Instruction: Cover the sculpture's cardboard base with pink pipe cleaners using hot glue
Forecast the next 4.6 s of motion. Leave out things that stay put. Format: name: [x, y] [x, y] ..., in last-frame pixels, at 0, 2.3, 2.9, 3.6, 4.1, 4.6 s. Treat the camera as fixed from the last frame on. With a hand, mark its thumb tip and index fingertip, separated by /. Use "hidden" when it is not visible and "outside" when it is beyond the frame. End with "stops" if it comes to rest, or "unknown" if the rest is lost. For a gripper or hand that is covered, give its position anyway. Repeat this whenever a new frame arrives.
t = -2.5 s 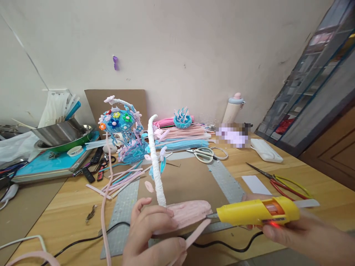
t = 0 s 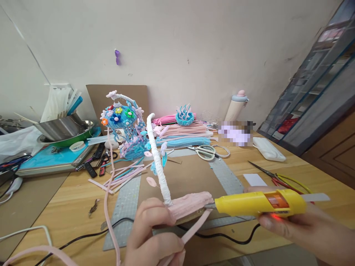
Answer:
yellow hot glue gun: [262, 204] hidden [266, 203] [257, 179] [217, 173] [217, 173]
left hand: [171, 232]/[181, 247] [168, 233]/[169, 253] [160, 238]/[166, 255] [159, 235]/[167, 255] [162, 235]/[164, 256] [165, 231]/[174, 240]

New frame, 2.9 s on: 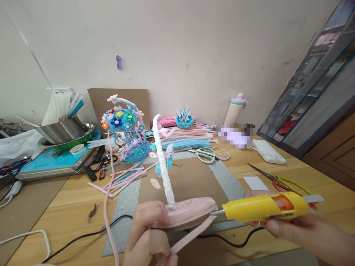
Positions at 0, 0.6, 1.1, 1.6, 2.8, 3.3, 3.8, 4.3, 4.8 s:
yellow hot glue gun: [266, 208] [257, 182] [217, 177] stops
long pink pipe cleaner strip: [187, 239] [189, 237] [190, 237] [189, 234] [167, 232] [166, 235] [165, 234] [158, 235] [174, 231]
left hand: [160, 243]/[166, 261] [159, 240]/[167, 261] [162, 240]/[164, 261] [165, 236]/[175, 245] [161, 220]/[168, 238] [165, 223]/[172, 238] [166, 219]/[171, 238] [165, 222]/[165, 234] [167, 232]/[168, 247]
right hand: [258, 216]/[254, 216] [250, 184]/[244, 199] [228, 207]/[217, 188] [211, 208]/[195, 204] [199, 216]/[188, 210] [203, 204]/[189, 211] [198, 224]/[185, 209] [193, 211]/[185, 213] [194, 209]/[186, 211]

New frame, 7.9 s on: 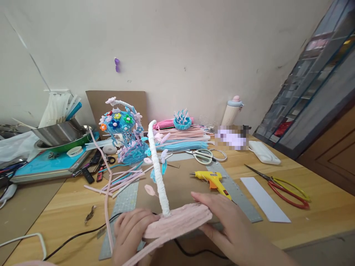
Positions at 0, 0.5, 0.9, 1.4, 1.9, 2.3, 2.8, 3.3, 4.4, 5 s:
sculpture with round pink base and white stem: [172, 218] [170, 218] [169, 215] [170, 215] [171, 214] [171, 214] [172, 212] [173, 212] [166, 203] [173, 210]
long pink pipe cleaner strip: [153, 246] [150, 243] [146, 240] [148, 240] [147, 237] [150, 239] [169, 234] [154, 245] [147, 242] [152, 243]
left hand: [155, 238]/[156, 221] [154, 236]/[154, 221] [162, 239]/[154, 215] [162, 228]/[164, 222] [158, 224]/[161, 224] [162, 227]/[165, 229] [164, 229]/[167, 247] [164, 223]/[164, 242] [163, 220]/[161, 231] [170, 221]/[168, 235]
right hand: [200, 221]/[190, 196] [206, 208]/[193, 196] [205, 201]/[191, 203] [204, 201]/[194, 206] [206, 198]/[190, 203] [187, 207]/[176, 208] [188, 203]/[180, 210] [190, 203]/[181, 210] [174, 218]/[160, 204] [200, 219]/[204, 188]

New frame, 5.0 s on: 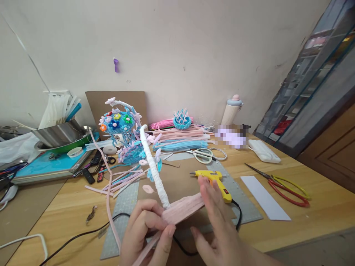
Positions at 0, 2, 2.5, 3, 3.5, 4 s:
sculpture with round pink base and white stem: [173, 209] [175, 220] [176, 221] [173, 216] [176, 210] [179, 218]
long pink pipe cleaner strip: [153, 242] hidden hidden [162, 253] [170, 243] [186, 242]
right hand: [201, 218]/[204, 187] [202, 238]/[197, 191] [206, 228]/[198, 192] [181, 234]/[172, 209] [191, 218]/[176, 208] [195, 228]/[185, 215]

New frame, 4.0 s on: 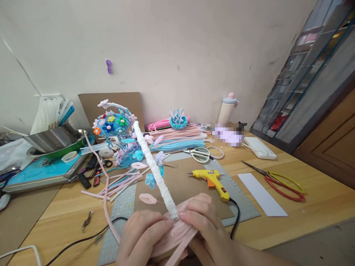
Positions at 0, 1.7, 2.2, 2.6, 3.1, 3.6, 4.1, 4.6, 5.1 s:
sculpture with round pink base and white stem: [174, 222] [172, 224] [171, 227] [171, 229] [198, 196] [205, 191] [205, 192] [210, 192] [212, 193]
long pink pipe cleaner strip: [182, 246] [187, 243] [193, 244] [195, 246] [210, 241] [217, 234] [214, 236] [223, 235] [228, 235]
left hand: [177, 245]/[168, 225] [178, 257]/[162, 220] [120, 220]/[119, 223] [84, 193]/[62, 189] [145, 220]/[143, 201] [166, 238]/[163, 210] [157, 216]/[159, 219] [156, 212]/[159, 219] [153, 206]/[156, 212]
right hand: [190, 231]/[181, 218] [192, 231]/[184, 212] [196, 233]/[186, 218] [196, 234]/[187, 221] [214, 205]/[214, 190] [220, 198]/[223, 182] [220, 198]/[222, 184] [225, 198]/[229, 184] [227, 201]/[231, 186]

